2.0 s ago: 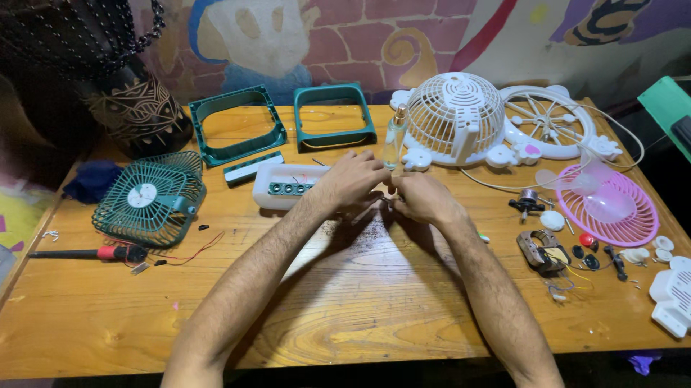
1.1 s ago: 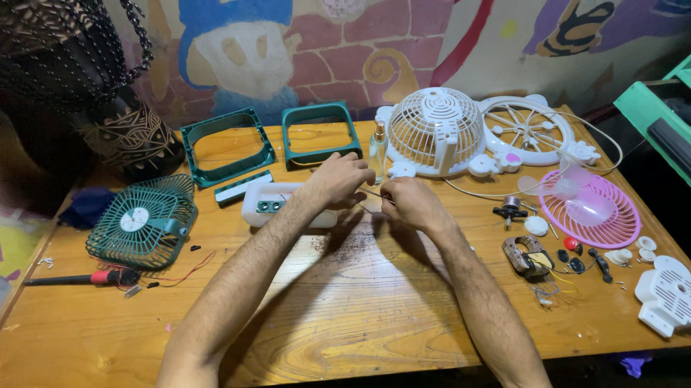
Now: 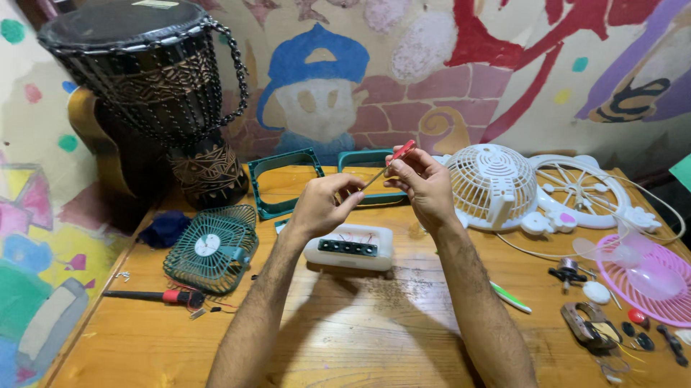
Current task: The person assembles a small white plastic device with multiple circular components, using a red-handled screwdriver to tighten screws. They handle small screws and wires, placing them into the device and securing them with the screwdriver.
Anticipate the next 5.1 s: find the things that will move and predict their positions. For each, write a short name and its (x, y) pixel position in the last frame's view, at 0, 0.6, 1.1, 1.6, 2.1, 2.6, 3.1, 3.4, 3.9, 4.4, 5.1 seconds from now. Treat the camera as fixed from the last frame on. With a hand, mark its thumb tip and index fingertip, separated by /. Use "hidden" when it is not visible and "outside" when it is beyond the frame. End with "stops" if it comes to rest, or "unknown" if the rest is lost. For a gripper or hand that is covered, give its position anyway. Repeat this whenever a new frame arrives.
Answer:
red-handled screwdriver: (387, 167) (339, 172) (326, 171) (325, 175) (324, 175) (324, 176) (324, 177) (320, 182) (309, 193) stops
left hand: (361, 195)/(361, 186) (337, 191)/(335, 181) (327, 186)/(326, 176) (327, 188)/(324, 180) (328, 190)/(324, 180) (327, 191)/(324, 183) (326, 194)/(322, 186) (325, 203)/(322, 195) (329, 248)/(325, 242) stops
right hand: (399, 164)/(396, 150) (349, 146)/(343, 135) (328, 148)/(323, 134) (328, 151)/(323, 137) (328, 151)/(323, 138) (328, 153)/(323, 140) (326, 156)/(321, 143) (320, 164)/(314, 146) (305, 179)/(301, 162) (301, 184)/(293, 140) (296, 167)/(304, 152)

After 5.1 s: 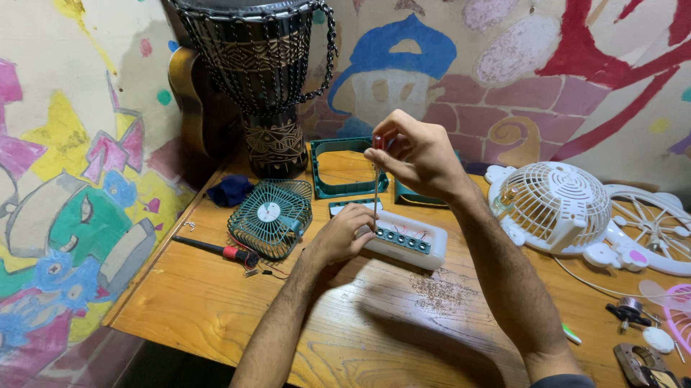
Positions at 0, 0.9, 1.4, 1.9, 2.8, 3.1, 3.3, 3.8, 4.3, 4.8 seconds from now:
red-handled screwdriver: (377, 181) (376, 181) (368, 182) (371, 186) (363, 191) (365, 193) (369, 191) (378, 189) stops
right hand: (368, 152)/(378, 139) (378, 153)/(371, 135) (377, 144)/(360, 129) (374, 158)/(368, 139) (359, 164)/(355, 154) (350, 166)/(352, 154) (350, 174)/(355, 150) (378, 157)/(368, 146) (364, 164)/(383, 156) (351, 160)/(391, 164)

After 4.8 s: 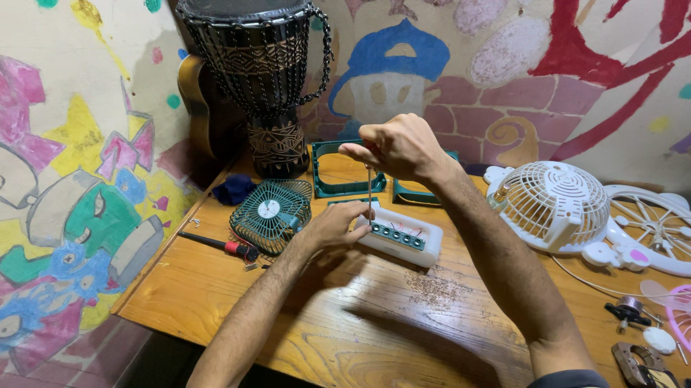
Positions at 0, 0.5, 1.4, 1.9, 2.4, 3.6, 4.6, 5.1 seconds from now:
right hand: (344, 150)/(383, 155) (370, 131)/(352, 116) (374, 139)/(379, 128) (378, 133)/(354, 136) (365, 150)/(353, 143) (372, 138)/(353, 139) (359, 141)/(366, 130) (366, 148)/(349, 140)

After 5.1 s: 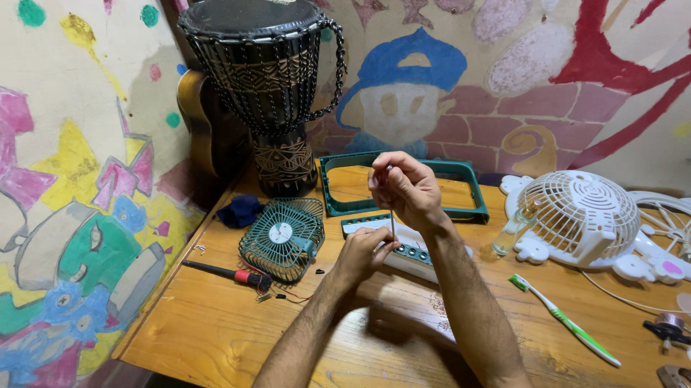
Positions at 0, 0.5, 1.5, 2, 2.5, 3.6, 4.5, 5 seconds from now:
red-handled screwdriver: (390, 207) (393, 203) (398, 200) (400, 204) (407, 210) (401, 209) (401, 208) (406, 207)
right hand: (399, 173)/(378, 164) (384, 176)/(394, 162) (395, 176)/(393, 164) (411, 179)/(390, 166) (411, 191)/(415, 182) (398, 183)/(375, 173) (381, 189)/(409, 176) (407, 173)/(389, 156)

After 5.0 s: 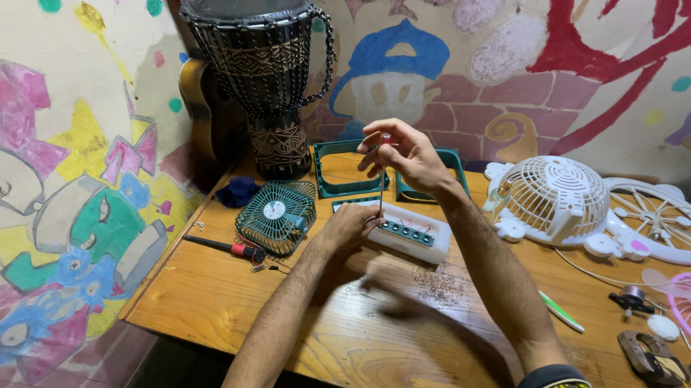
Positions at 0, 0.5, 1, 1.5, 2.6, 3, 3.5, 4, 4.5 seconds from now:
red-handled screwdriver: (382, 180) (381, 178) (375, 179) (379, 178) (393, 179) (436, 174) (465, 197) (456, 228) (464, 224)
left hand: (384, 220)/(380, 216) (385, 223)/(379, 220) (385, 222)/(383, 219) (383, 222)/(379, 220) (380, 225)/(380, 219) (386, 233)/(386, 205) (395, 211)/(396, 206) (408, 206)/(410, 201) (435, 216)/(439, 184)
right hand: (382, 148)/(368, 134) (389, 149)/(372, 143) (374, 157)/(368, 147) (377, 156)/(374, 142) (387, 158)/(403, 139) (459, 158)/(467, 157) (500, 197)/(506, 193) (483, 251)/(480, 238) (491, 244)/(492, 240)

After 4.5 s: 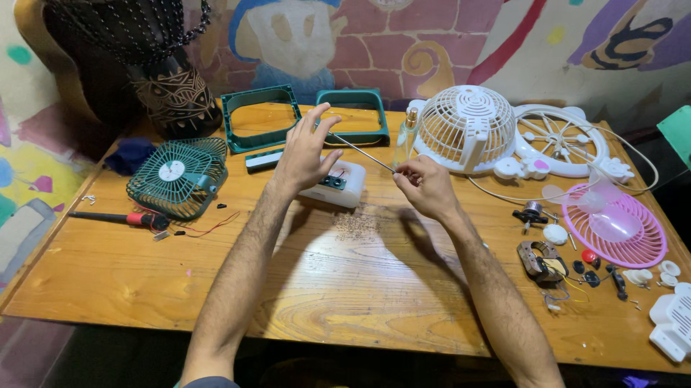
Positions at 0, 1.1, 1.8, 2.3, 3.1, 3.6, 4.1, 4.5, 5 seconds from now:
red-handled screwdriver: (378, 162) (384, 188) (385, 193) (385, 194) (404, 207) (404, 207) (404, 207) (404, 207) hidden
left hand: (340, 154)/(338, 118) (372, 189)/(365, 172) (371, 188)/(366, 173) (373, 192)/(368, 173) (324, 186)/(319, 173) (231, 185)/(225, 179) (140, 190)/(133, 184) (77, 188)/(72, 184) (57, 194)/(57, 192)
right hand: (397, 176)/(398, 173) (389, 192)/(391, 189) (389, 197)/(393, 196) (387, 198)/(393, 192) (331, 183)/(333, 170) (245, 194)/(244, 181) (158, 196)/(152, 185) (114, 195)/(110, 183) (106, 184)/(104, 179)

